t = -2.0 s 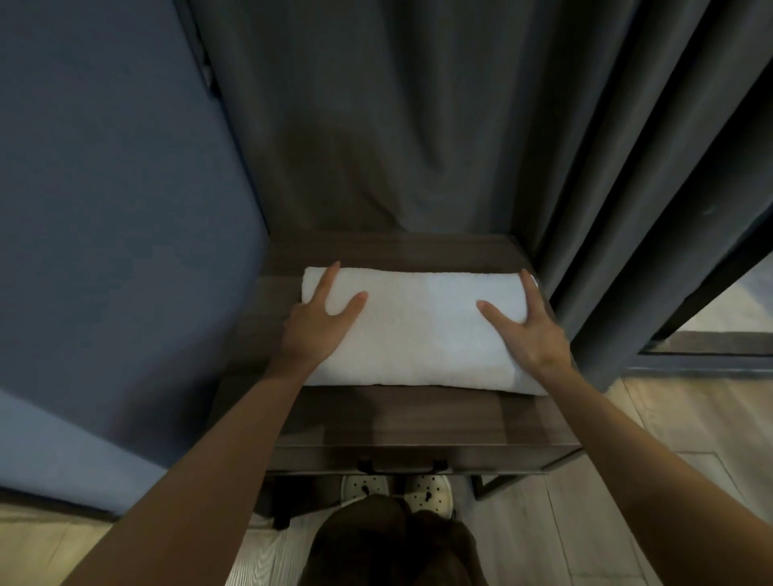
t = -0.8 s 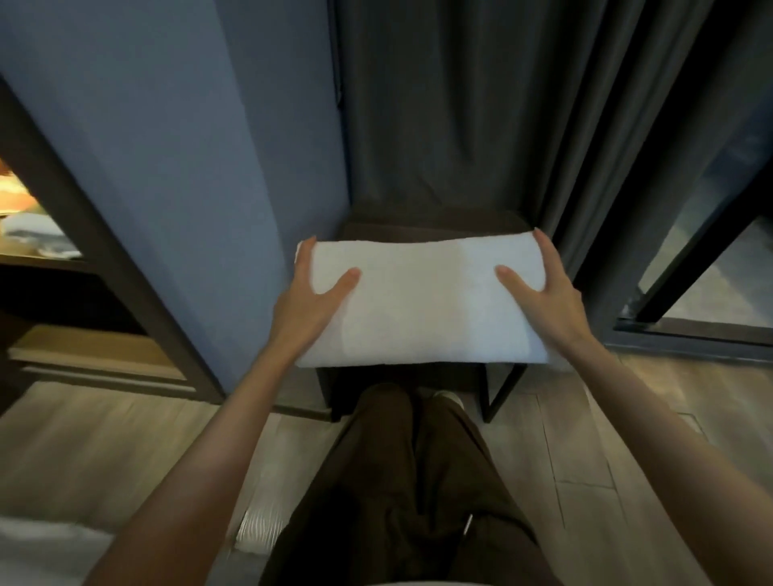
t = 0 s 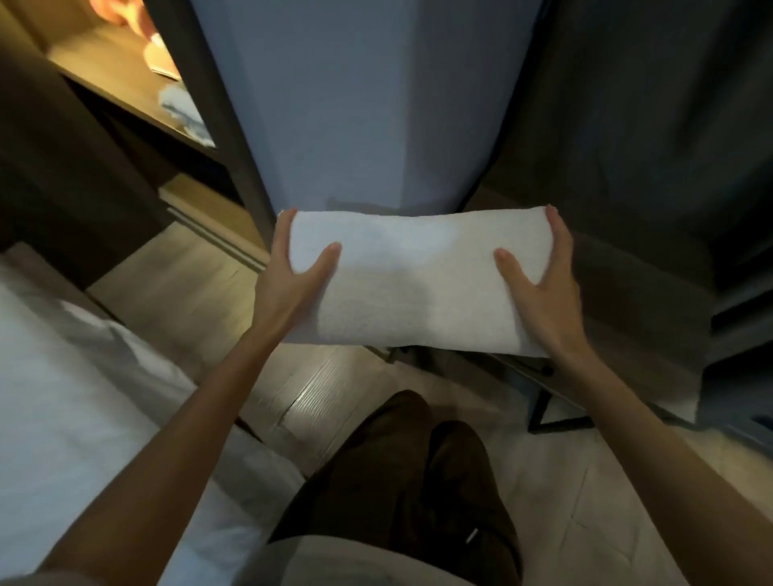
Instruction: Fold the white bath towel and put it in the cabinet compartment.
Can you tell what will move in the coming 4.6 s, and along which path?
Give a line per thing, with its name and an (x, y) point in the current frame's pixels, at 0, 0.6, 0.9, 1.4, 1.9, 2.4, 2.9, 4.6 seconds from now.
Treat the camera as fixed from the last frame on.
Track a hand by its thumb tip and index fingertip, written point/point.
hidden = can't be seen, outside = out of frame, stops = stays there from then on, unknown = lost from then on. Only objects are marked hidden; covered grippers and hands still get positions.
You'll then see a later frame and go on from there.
folded white bath towel: (418, 282) (221, 149) (51, 142) outside outside outside outside (183, 60)
left hand: (334, 245)/(296, 208) outside outside outside outside outside outside outside/(188, 3)
right hand: (501, 252)/(554, 206) (369, 41)/outside (174, 21)/outside outside outside outside outside (191, 68)/(220, 76)

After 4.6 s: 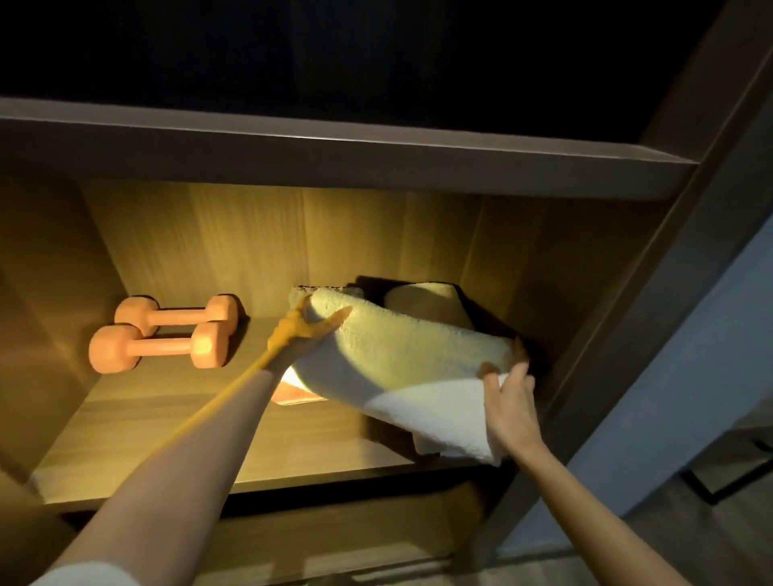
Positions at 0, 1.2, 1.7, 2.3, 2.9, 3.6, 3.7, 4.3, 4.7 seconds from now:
folded white bath towel: (405, 369) (398, 371) (440, 334) (459, 359) (473, 326) (471, 334) (476, 325) (461, 346) (466, 347)
left hand: (348, 308)/(315, 302) (373, 364)/(299, 355) (394, 295)/(365, 286) (444, 314)/(436, 314) (439, 293)/(455, 308) (448, 301)/(423, 293) (454, 300)/(431, 296) (457, 382)/(434, 340) (458, 447)/(444, 370)
right hand: (490, 373)/(507, 363) (390, 334)/(407, 328) (450, 286)/(468, 291) (473, 323)/(499, 316) (500, 293)/(521, 276) (488, 309)/(511, 292) (492, 299)/(519, 275) (464, 415)/(458, 372) (478, 463)/(480, 388)

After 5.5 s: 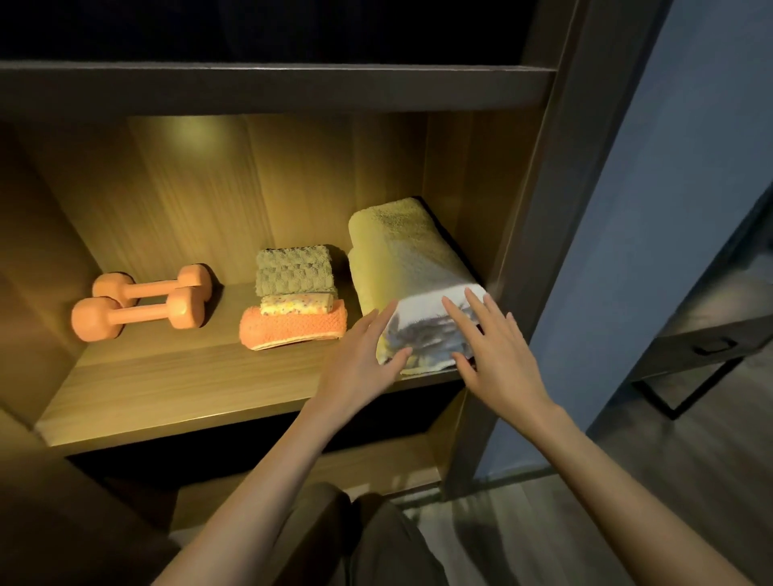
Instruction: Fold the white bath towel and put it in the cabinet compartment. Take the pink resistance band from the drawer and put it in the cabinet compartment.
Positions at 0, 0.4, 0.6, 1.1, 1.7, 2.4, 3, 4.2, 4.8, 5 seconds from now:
dark wooden nightstand drawer: (710, 346) (710, 346) (710, 346) (710, 346) (710, 346) (710, 346) (710, 346) (710, 346) (760, 360) outside
left hand: (411, 347)/(395, 294) (427, 362)/(419, 312) (462, 365)/(459, 319) (649, 292)/(648, 251) outside outside outside (737, 359)/(727, 322) (772, 367)/(749, 349) outside/(767, 365)
right hand: (453, 350)/(448, 294) (469, 380)/(469, 326) (488, 371)/(487, 330) (721, 301)/(717, 261) outside outside outside (758, 381)/(719, 348) outside outside

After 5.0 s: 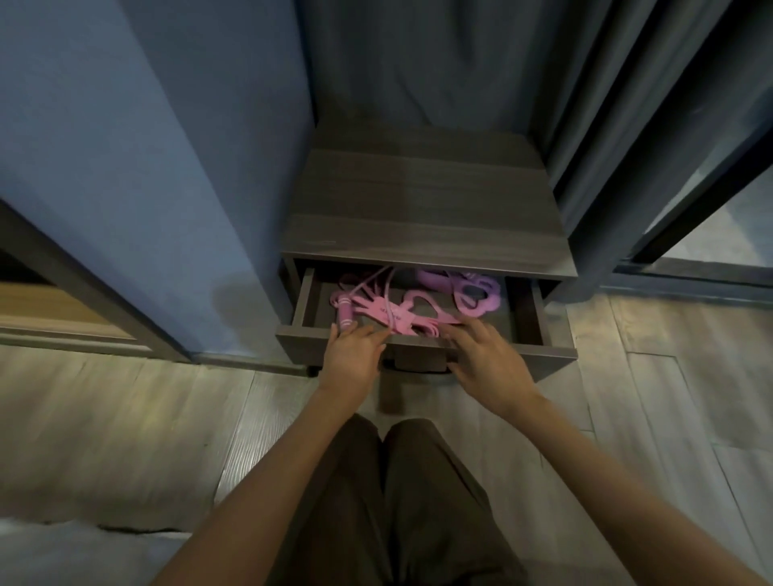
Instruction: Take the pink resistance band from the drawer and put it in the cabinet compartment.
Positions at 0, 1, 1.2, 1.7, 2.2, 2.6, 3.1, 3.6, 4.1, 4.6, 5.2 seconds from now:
dark wooden nightstand drawer: (425, 329) (416, 346) (416, 346) (416, 346) (416, 346) (416, 346) (416, 346) (416, 346) (416, 346) (416, 346) hidden
coiled pink resistance band: (393, 317) (375, 333) (376, 335) (395, 327) (451, 320) (394, 279) (387, 259) (358, 141) outside hidden hidden
pink band with heart-shaped handles: (437, 314) (437, 314) (437, 314) (437, 314) (437, 314) (437, 314) (450, 335) (496, 93) hidden hidden hidden
left hand: (381, 339)/(388, 320) (359, 337)/(354, 316) (359, 338)/(352, 315) (371, 341)/(360, 302) (453, 346)/(453, 297) (399, 299)/(388, 255) (393, 285)/(380, 232) (376, 186)/(353, 152) (160, 47)/outside outside outside
right hand: (450, 364)/(440, 324) (394, 347)/(401, 332) (391, 354)/(402, 335) (417, 330)/(422, 325) (472, 309)/(464, 297) (485, 295)/(478, 299) (460, 363)/(469, 339) (441, 228)/(451, 214) outside outside outside

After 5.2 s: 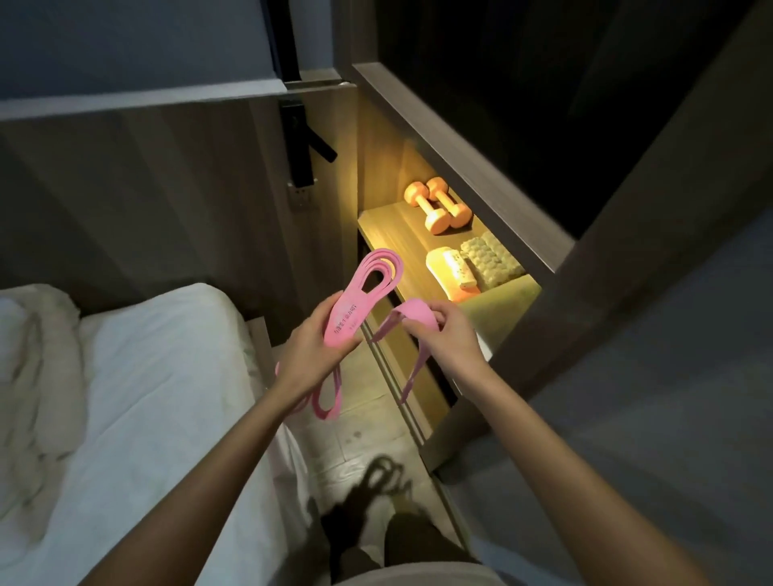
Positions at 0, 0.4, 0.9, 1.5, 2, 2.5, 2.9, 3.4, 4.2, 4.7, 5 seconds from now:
coiled pink resistance band: (347, 317) (344, 229) (368, 204) (398, 224) (396, 234) (404, 237) (398, 228) (404, 230) (426, 241) (426, 243) (433, 244)
pink band with heart-shaped handles: (415, 320) (396, 241) (405, 202) (414, 223) (405, 254) (420, 273) (415, 272) (415, 269) (418, 255) (426, 269) (427, 270)
left hand: (364, 338)/(350, 294) (354, 245)/(345, 213) (371, 216)/(371, 202) (397, 233)/(401, 219) (391, 243)/(403, 228) (393, 240)/(410, 235) (400, 229)/(409, 227) (400, 235)/(406, 225) (426, 250)/(425, 238) (411, 262)/(421, 250) (422, 257)/(429, 251)
right hand: (400, 316)/(415, 301) (387, 239)/(398, 231) (402, 203)/(408, 204) (427, 233)/(417, 247) (417, 264)/(426, 255) (433, 291)/(445, 289) (424, 291)/(428, 285) (422, 284)/(429, 280) (432, 266)/(437, 260) (436, 277)/(449, 273) (435, 281)/(445, 277)

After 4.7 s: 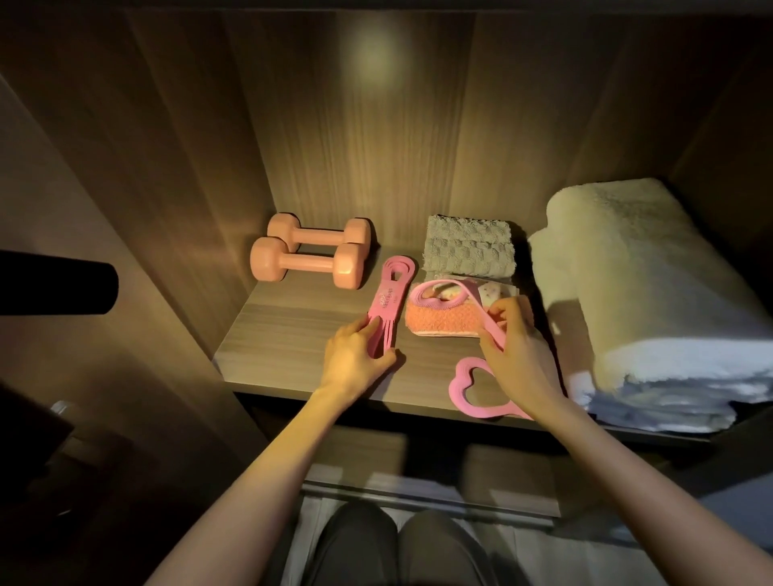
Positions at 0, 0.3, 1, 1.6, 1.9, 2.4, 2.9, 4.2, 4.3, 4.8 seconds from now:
coiled pink resistance band: (386, 304) (391, 297) (397, 295) (394, 319) (391, 337) (385, 389) stops
pink band with heart-shaped handles: (490, 332) (485, 335) (501, 328) (529, 274) (535, 350) (486, 381) (458, 463) (422, 456) (418, 454) (416, 494)
left hand: (396, 350)/(379, 322) (392, 329)/(387, 312) (397, 302)/(385, 284) (513, 323)/(467, 298) (452, 351)/(434, 335) (371, 396)/(387, 386) (438, 485)/(460, 456) (374, 488)/(389, 504) (375, 482)/(394, 497) (345, 478)/(387, 487)
right hand: (484, 331)/(493, 307) (479, 339)/(487, 319) (491, 324)/(498, 302) (513, 262)/(531, 235) (513, 354)/(523, 327) (511, 422)/(483, 407) (467, 378)/(470, 356) (476, 375)/(469, 373) (449, 422)/(457, 384) (398, 480)/(406, 432)

